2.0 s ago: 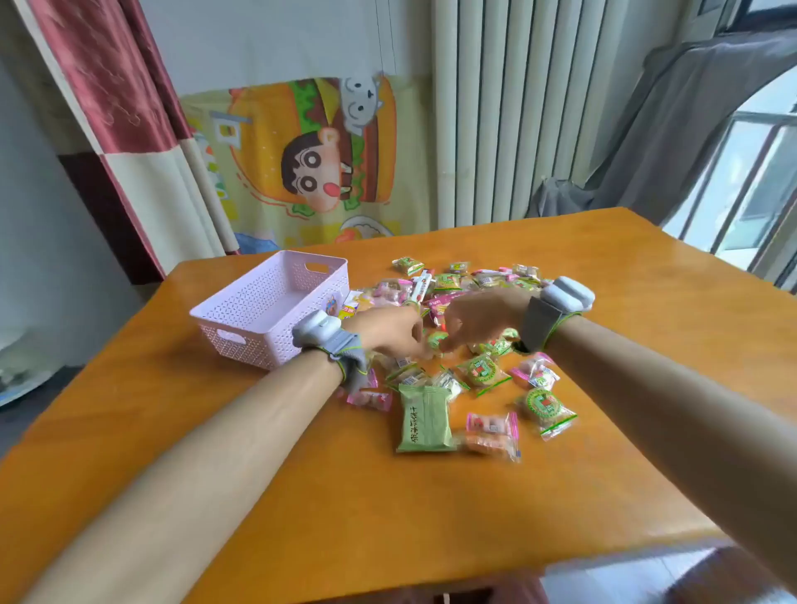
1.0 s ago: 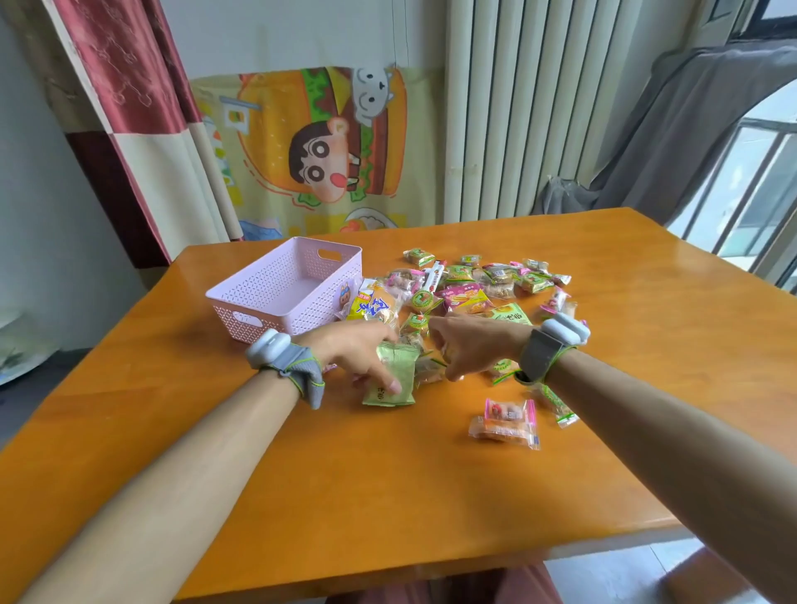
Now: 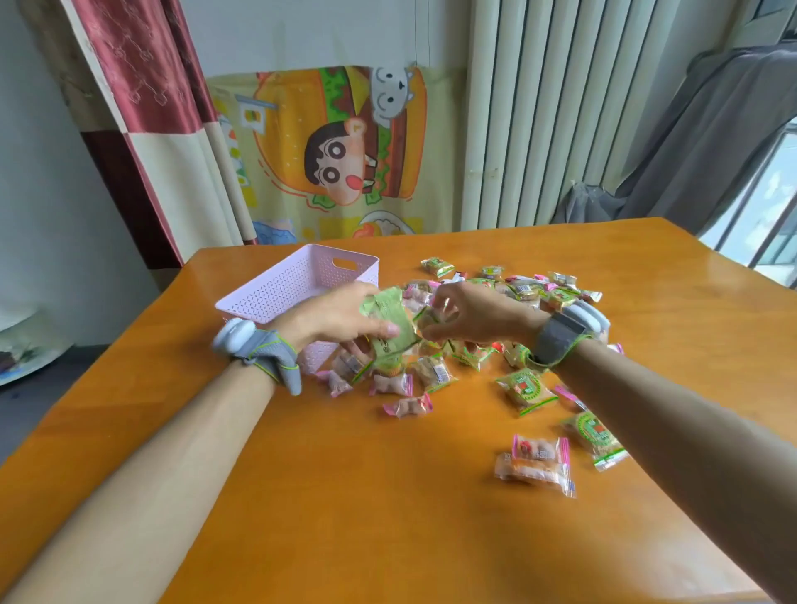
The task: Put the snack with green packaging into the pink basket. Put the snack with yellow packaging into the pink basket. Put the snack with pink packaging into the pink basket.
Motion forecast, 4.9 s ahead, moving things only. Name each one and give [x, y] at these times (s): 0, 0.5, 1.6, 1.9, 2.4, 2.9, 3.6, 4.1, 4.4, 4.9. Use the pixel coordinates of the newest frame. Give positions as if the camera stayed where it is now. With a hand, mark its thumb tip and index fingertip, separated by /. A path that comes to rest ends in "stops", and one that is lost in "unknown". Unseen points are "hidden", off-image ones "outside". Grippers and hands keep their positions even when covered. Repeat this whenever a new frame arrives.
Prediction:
pink perforated basket: [301, 293] [301, 293] [310, 305] [314, 306] [312, 311] [316, 312] stops
pale green snack pouch: [390, 323] [309, 276] [353, 320] stops
small clear green-edged snack packet: [430, 324] [339, 258] [309, 305] [309, 305] [309, 305] hidden hidden hidden hidden hidden
yellow-label bread packet: [387, 319] [387, 319] [399, 319] [409, 296] [344, 268] [334, 298] stops
bunch of pink-wrapped candies: [401, 395] [401, 395] [401, 395] [401, 395] [401, 395] [401, 395] [401, 395] [405, 399] [413, 415] [397, 402]
green-edged brown cake packet: [351, 364] [351, 364] [351, 364] [351, 364] [351, 364] [351, 364] [368, 392] [431, 357] [430, 370] [431, 364]
left hand: [397, 330]/[383, 297] [299, 277]/[292, 264] [377, 348]/[340, 342] [378, 349]/[347, 345] [370, 339]/[371, 323] [347, 350]/[352, 334] [356, 405]/[348, 383] [392, 399]/[396, 387] [440, 429]/[410, 402] [414, 402]/[413, 389]
right hand: [423, 334]/[434, 313] [329, 269]/[345, 252] [398, 340]/[391, 302] [405, 307]/[405, 278] [356, 258]/[358, 236] [390, 318]/[391, 320] [387, 375]/[381, 347] [427, 358]/[435, 342] [413, 382]/[415, 362] [416, 375]/[427, 366]

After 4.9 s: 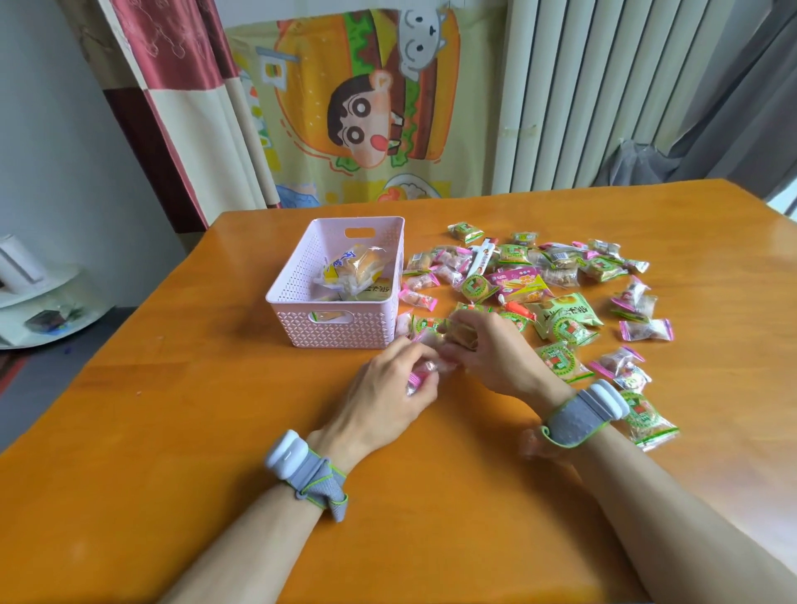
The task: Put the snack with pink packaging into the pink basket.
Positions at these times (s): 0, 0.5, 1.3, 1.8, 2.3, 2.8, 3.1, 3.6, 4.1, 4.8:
pink perforated basket: [340, 283] [340, 283] [340, 283] [345, 279] [348, 275] [351, 276] [353, 276] [350, 270] [355, 266] [356, 267]
bunch of pink-wrapped candies: [421, 374] [381, 243] [345, 271] hidden hidden hidden hidden hidden hidden hidden
green-edged brown cake packet: [461, 335] [434, 245] hidden hidden hidden hidden hidden hidden hidden hidden
pink candy and green snack bunch: [420, 326] [420, 326] [420, 326] [416, 320] [438, 243] [408, 227] [388, 273] hidden hidden hidden
small pink-wrapped candies: [418, 299] [418, 299] [418, 299] [418, 299] [418, 299] [418, 299] [418, 299] [415, 292] [425, 278] [436, 251]
left hand: [439, 374]/[438, 361] [365, 236]/[368, 234] [378, 293]/[361, 280] [375, 318]/[368, 323] [371, 315]/[344, 318] [376, 311]/[345, 315] [379, 311]/[348, 314] [374, 299]/[342, 303] [382, 296]/[357, 301] [362, 312]/[356, 298]
right hand: [441, 346]/[453, 338] [397, 248]/[411, 245] [405, 269]/[405, 266] [411, 333]/[408, 318] [422, 243]/[430, 248] [386, 220]/[393, 229] [394, 249]/[388, 232] [418, 301]/[414, 297] [431, 299]/[417, 289] [432, 249]/[436, 243]

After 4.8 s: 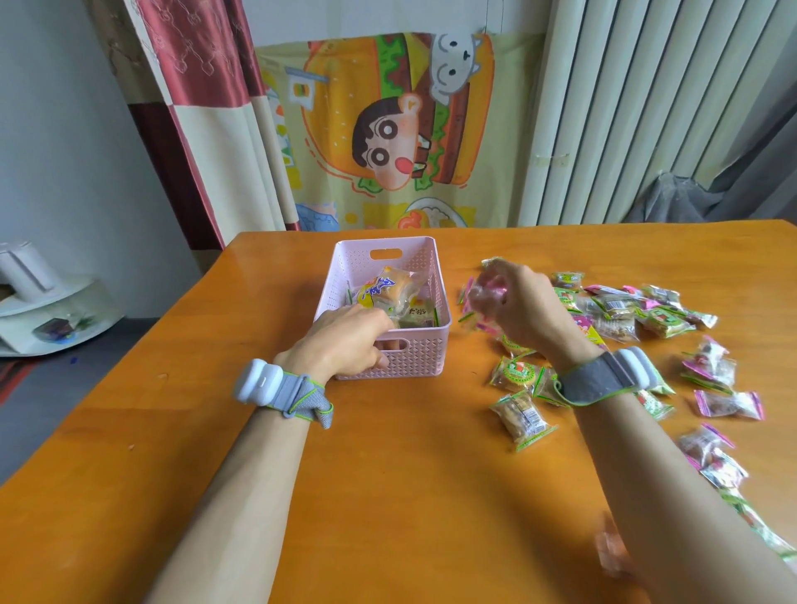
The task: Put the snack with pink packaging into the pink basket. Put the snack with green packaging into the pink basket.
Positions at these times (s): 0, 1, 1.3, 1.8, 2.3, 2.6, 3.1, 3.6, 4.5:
pink perforated basket: [384, 306] [406, 304] [406, 298] [399, 288] [399, 288] [398, 288] [399, 287] [407, 289] [407, 289]
green round-label cake packet: hidden hidden [479, 329] [474, 329] [489, 264] [424, 277] [427, 286] [431, 294] [431, 294]
pair of green cake packets: [521, 405] [521, 405] [521, 405] [521, 405] [521, 405] [521, 405] [521, 405] [543, 413] [540, 402]
green-trimmed clear cake packets: hidden hidden hidden hidden [519, 364] [519, 364] [519, 364] [523, 359] [577, 372]
left hand: [389, 361]/[383, 343] [409, 355]/[417, 342] [410, 344]/[411, 322] [398, 338]/[394, 309] [398, 336]/[395, 311] [401, 329]/[395, 306] [437, 311]/[432, 304] [575, 453]/[511, 391] [523, 428]/[511, 381]
right hand: [474, 293]/[479, 286] [487, 328]/[479, 301] [474, 351]/[476, 316] [475, 351]/[469, 312] [476, 282]/[483, 250] [412, 269]/[436, 227] [515, 323]/[516, 318] [532, 369]/[496, 341] [556, 391]/[558, 371]

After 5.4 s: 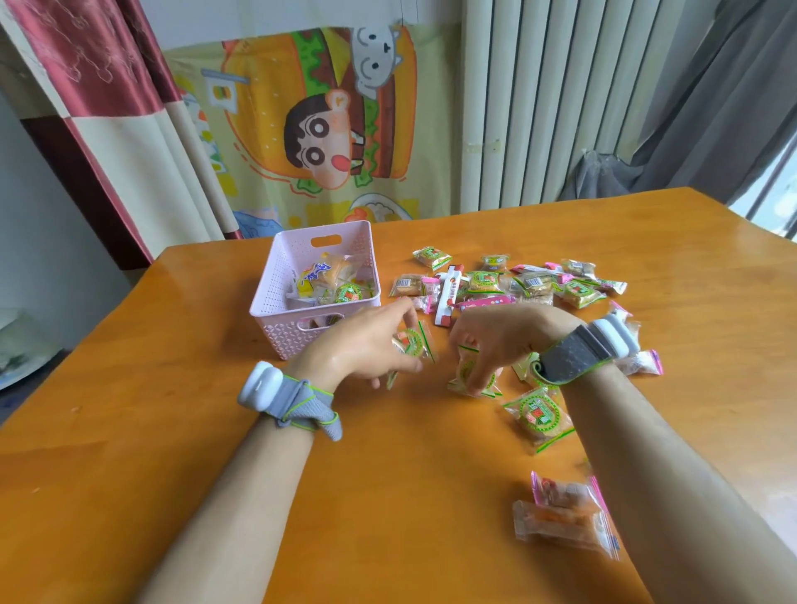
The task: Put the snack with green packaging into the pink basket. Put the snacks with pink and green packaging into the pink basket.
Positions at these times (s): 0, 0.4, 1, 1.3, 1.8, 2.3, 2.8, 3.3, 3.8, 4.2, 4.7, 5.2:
pink perforated basket: [318, 289] [318, 289] [318, 289] [315, 290] [308, 292] [316, 288] [321, 285] [320, 286] [325, 284] [324, 284] [333, 281] [351, 279]
pair of green cake packets: [410, 347] [360, 287] [315, 276] [287, 286] hidden hidden hidden hidden hidden hidden hidden hidden
green-trimmed clear cake packets: [476, 369] [452, 333] [419, 259] [384, 267] [348, 275] [351, 268] [351, 268] [351, 268] hidden hidden hidden hidden
pink-edged brown snack packet: [408, 286] [408, 286] [408, 286] [407, 286] [404, 285] [401, 284] [397, 278] [388, 273] [318, 252] [335, 247] stops
left hand: [421, 364]/[411, 329] [384, 304]/[363, 271] [338, 285]/[301, 255] [327, 288]/[285, 272] [335, 318]/[312, 309] [346, 295]/[327, 314] [344, 316]/[327, 313] [346, 319]/[331, 312] [351, 317]/[338, 308] [352, 316]/[339, 309] [359, 315]/[344, 308] [375, 315]/[360, 310]
right hand: [468, 394]/[464, 369] [438, 355]/[438, 331] [407, 271]/[418, 255] [380, 280]/[379, 260] [358, 251]/[352, 238] [410, 315]/[411, 296] [398, 291]/[404, 287] [401, 293]/[403, 282] [340, 258]/[350, 240] [411, 273]/[401, 266] [421, 285]/[408, 276] [440, 290]/[440, 279]

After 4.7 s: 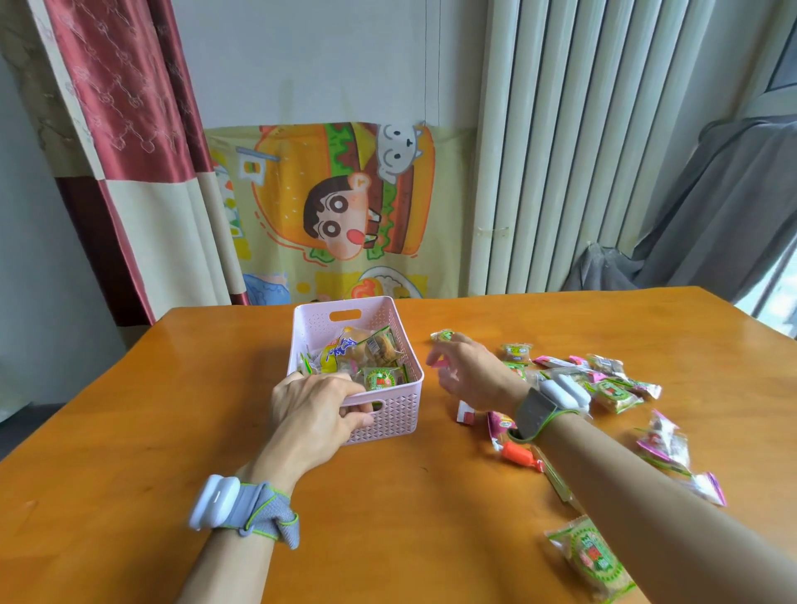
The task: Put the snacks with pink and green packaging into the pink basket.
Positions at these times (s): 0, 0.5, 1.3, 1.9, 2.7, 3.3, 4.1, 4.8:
pink perforated basket: [356, 369] [375, 368] [373, 369] [372, 370] [381, 351] [389, 352] [397, 356] [396, 357]
white and red stick packet: [467, 411] [467, 400] [414, 308] [365, 339] [393, 334] stops
small green square snack: [443, 336] [443, 336] hidden hidden [446, 336] [465, 358] [423, 285] [408, 314]
left hand: [379, 407]/[363, 397] [398, 409]/[381, 401] [397, 407]/[381, 397] [398, 406]/[381, 395] [402, 388]/[385, 381] [413, 396]/[397, 386] [417, 396]/[409, 385] [418, 397]/[408, 385]
right hand: [444, 374]/[430, 362] [465, 381]/[463, 368] [421, 320]/[416, 288] [405, 350]/[399, 361] [441, 349]/[431, 341] [459, 371]/[452, 360] [422, 297]/[418, 276] [438, 309]/[423, 316]

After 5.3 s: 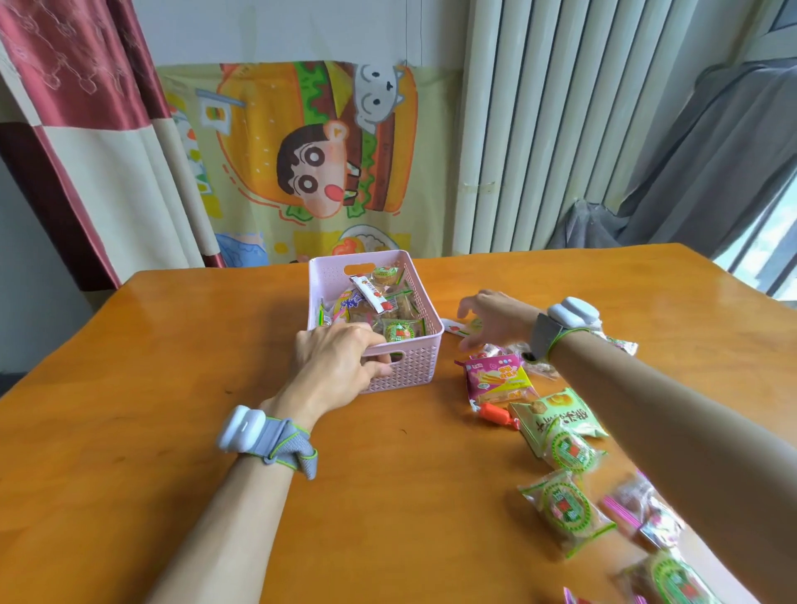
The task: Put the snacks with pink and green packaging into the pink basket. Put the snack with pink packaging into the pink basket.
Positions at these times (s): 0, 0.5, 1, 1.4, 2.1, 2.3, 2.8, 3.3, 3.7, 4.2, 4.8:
pink perforated basket: [374, 320] [373, 319] [373, 320] [373, 319] [371, 323] [371, 324] [372, 326] [381, 356] [391, 383] [389, 390] [390, 382]
white stick packet and green snack bunch: [463, 329] [454, 326] [452, 290] [451, 323] [341, 274] [331, 307] [331, 307] [331, 307] [331, 307] hidden hidden
magenta and yellow snack packet: [498, 377] [498, 377] [498, 377] [498, 377] [498, 377] [498, 377] [498, 377] [497, 380] [491, 365] [424, 299] [387, 318]
left hand: [397, 362]/[384, 350] [394, 362]/[383, 351] [394, 361]/[382, 352] [395, 361]/[382, 353] [398, 353]/[376, 351] [397, 353]/[379, 347] [397, 363]/[380, 354] [406, 406]/[383, 402] [419, 438]/[391, 433] [380, 358]/[371, 335] [369, 358]/[345, 370]
right hand: [459, 349]/[462, 316] [464, 332]/[455, 315] [458, 296]/[452, 279] [439, 337]/[448, 313] [342, 263]/[355, 271] [352, 262]/[349, 269] [418, 284]/[408, 289] [497, 385]/[481, 357] [470, 388]/[482, 351] [402, 314]/[429, 281] [416, 308]/[404, 303]

